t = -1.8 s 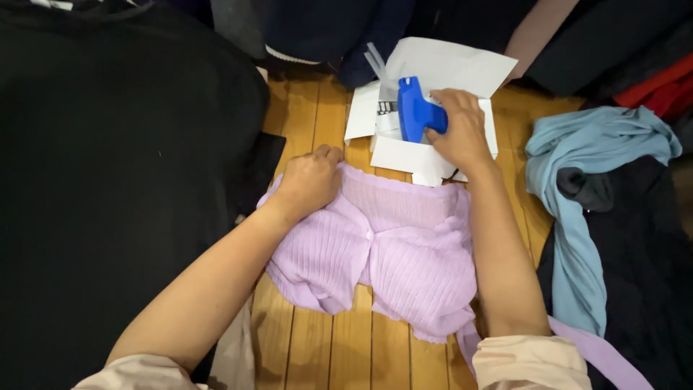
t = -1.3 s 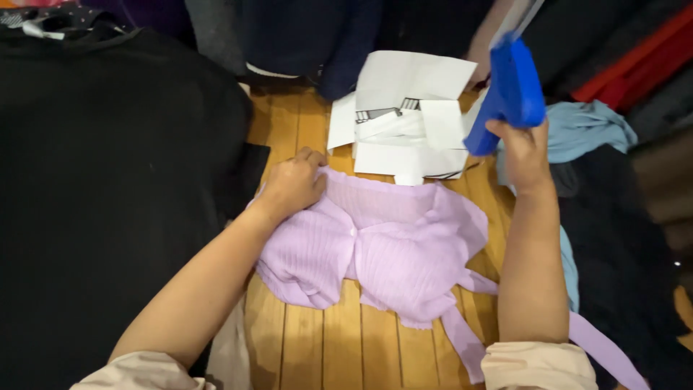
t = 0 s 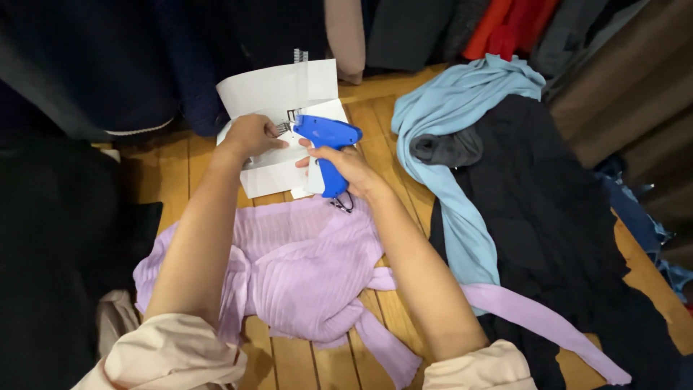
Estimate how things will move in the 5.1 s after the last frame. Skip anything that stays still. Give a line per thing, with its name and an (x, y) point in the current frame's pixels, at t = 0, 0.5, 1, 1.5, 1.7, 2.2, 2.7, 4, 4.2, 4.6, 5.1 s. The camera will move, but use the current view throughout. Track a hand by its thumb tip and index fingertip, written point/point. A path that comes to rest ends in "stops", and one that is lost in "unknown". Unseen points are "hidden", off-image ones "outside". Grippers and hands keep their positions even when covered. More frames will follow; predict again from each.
blue tagging gun: (328, 147) (324, 143) (305, 164) (277, 245) (286, 237) (290, 237) (286, 238) (274, 241) stops
lilac ribbed cardigan: (281, 265) (281, 265) (281, 265) (281, 265) (281, 265) (281, 265) (281, 265) (267, 281) stops
black and white striped tag: hidden (258, 108) (223, 215) (255, 226) (254, 229) (252, 234) (278, 232) (266, 233) stops
left hand: (283, 145)/(276, 136) (268, 108)/(260, 108) (224, 226)/(221, 220) (240, 222)/(232, 198) (238, 221)/(230, 198) (233, 225)/(229, 206) (218, 208)/(228, 196) (244, 217)/(251, 210) stops
right hand: (305, 150)/(300, 144) (302, 146)/(295, 144) (317, 158)/(286, 171) (267, 236)/(262, 252) (276, 229)/(270, 244) (280, 228)/(273, 242) (279, 228)/(270, 235) (262, 233)/(258, 242) (269, 232)/(261, 241) (268, 234)/(262, 242) (262, 234)/(261, 240)

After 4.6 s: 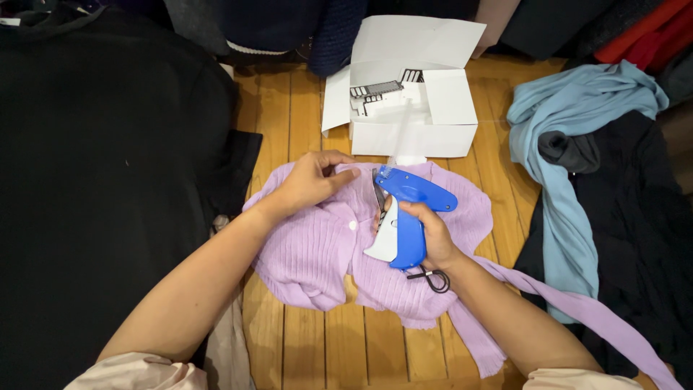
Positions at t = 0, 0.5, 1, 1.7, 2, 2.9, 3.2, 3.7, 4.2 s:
blue tagging gun: (408, 208) (409, 208) (409, 209) (412, 213) (416, 214) (433, 198) (468, 167) (394, 78) (394, 95)
black and white striped tag: (379, 196) (379, 195) (380, 197) hidden hidden (352, 189) stops
left hand: (354, 174)/(361, 164) (356, 175)/(362, 168) (365, 174)/(367, 165) (374, 184)/(376, 175) (375, 187)/(377, 174) (330, 148)/(328, 139) (325, 178)/(321, 166) (301, 153)/(291, 142) (295, 161)/(277, 155)
right hand: (397, 199)/(379, 205) (391, 197)/(381, 202) (387, 199)/(377, 203) (402, 197)/(386, 217) (405, 199)/(395, 222) (410, 184)/(403, 186) (454, 192)/(438, 145) (407, 100)/(405, 59) (465, 172)/(470, 143)

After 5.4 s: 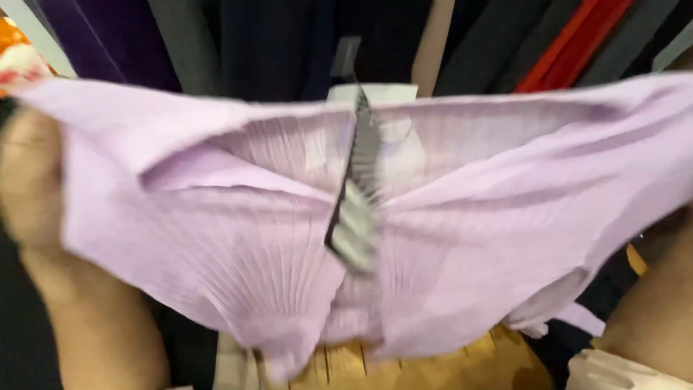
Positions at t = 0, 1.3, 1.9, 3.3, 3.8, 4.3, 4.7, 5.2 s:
lilac ribbed cardigan: (352, 222) (364, 264) (397, 267) (381, 276) (378, 288) (353, 274) (357, 268) (349, 269)
left hand: (53, 107)/(77, 95) (435, 200)/(454, 177) (488, 203)/(480, 205) (440, 186)/(442, 171) (379, 168)/(423, 133) (180, 170)/(192, 158) (320, 233)/(309, 177) (266, 214)/(258, 205)
right hand: (614, 108)/(625, 103) (456, 218)/(466, 216) (461, 220)/(455, 202) outside (425, 211)/(435, 184) (428, 219)/(428, 219) (416, 204)/(415, 192) (275, 201)/(261, 192)

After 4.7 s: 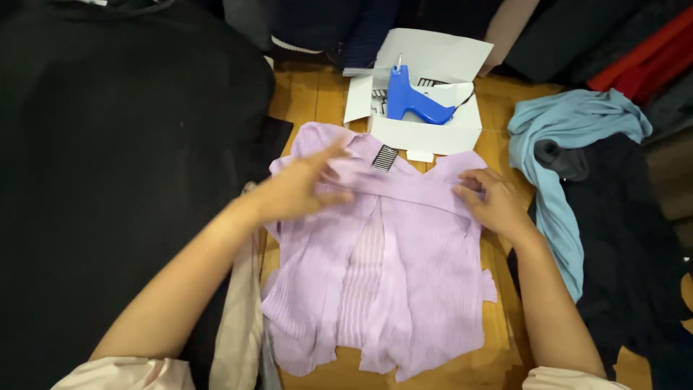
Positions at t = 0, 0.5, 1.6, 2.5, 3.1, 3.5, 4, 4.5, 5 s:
lilac ribbed cardigan: (379, 244) (372, 244) (380, 234) (365, 240) (279, 263) (381, 237) (379, 232) (378, 239) (382, 196)
left hand: (352, 202)/(352, 139) (296, 169)/(290, 158) (291, 160)/(297, 163) outside (92, 109)/(98, 93) (276, 153)/(292, 107) (289, 189)/(301, 158) (326, 197)/(289, 212) (318, 169)/(299, 148)
right hand: (458, 191)/(459, 177) (310, 158)/(297, 145) (370, 98)/(367, 94) (299, 70)/(300, 75) (138, 168)/(116, 56) (468, 89)/(466, 84) (443, 196)/(455, 157) (467, 248)/(476, 254) (479, 196)/(480, 189)

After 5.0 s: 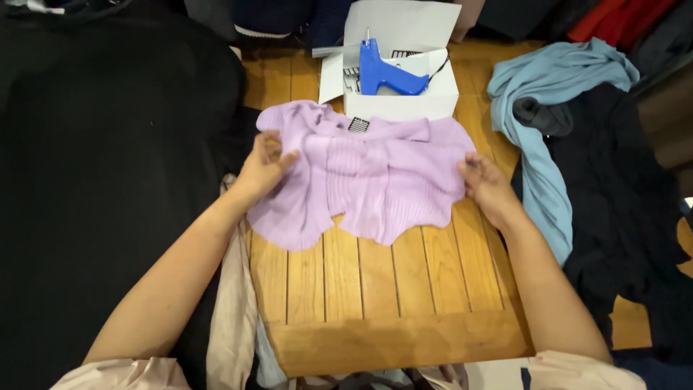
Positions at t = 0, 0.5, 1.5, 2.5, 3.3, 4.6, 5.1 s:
lilac ribbed cardigan: (363, 173) (371, 175) (366, 236) (363, 226) stops
left hand: (296, 154)/(276, 136) (254, 115)/(263, 130) (282, 154)/(270, 140) (286, 167)/(287, 158) (285, 196)/(275, 180) (271, 83)/(276, 77) (237, 71)/(245, 73)
right hand: (459, 163)/(461, 156) (495, 164)/(486, 152) (468, 184)/(479, 166) (431, 143)/(433, 133) (561, 162)/(555, 147) (437, 154)/(437, 150) (432, 165)/(433, 165)

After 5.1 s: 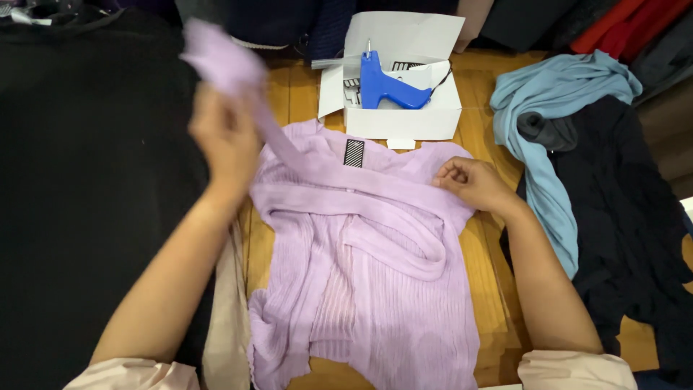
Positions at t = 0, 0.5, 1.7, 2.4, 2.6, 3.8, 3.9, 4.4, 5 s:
lilac ribbed cardigan: (363, 247) (365, 247) (366, 246) (365, 249) (362, 253) (54, 242) (9, 234) (122, 174) (74, 158)
black and white striped tag: (354, 155) (354, 155) (354, 155) (355, 152) (354, 156) hidden hidden outside outside
left hand: (236, 92)/(244, 94) (293, 144)/(274, 121) (313, 146)/(264, 161) (327, 176)/(307, 168) (322, 174)/(302, 171) outside outside outside outside
right hand: (437, 182)/(438, 182) (481, 186)/(492, 184) (451, 191)/(480, 168) (408, 201)/(462, 168) (393, 201)/(433, 176) (72, 140)/(65, 64) (19, 112)/outside (130, 71)/(153, 33) (153, 124)/(181, 93)

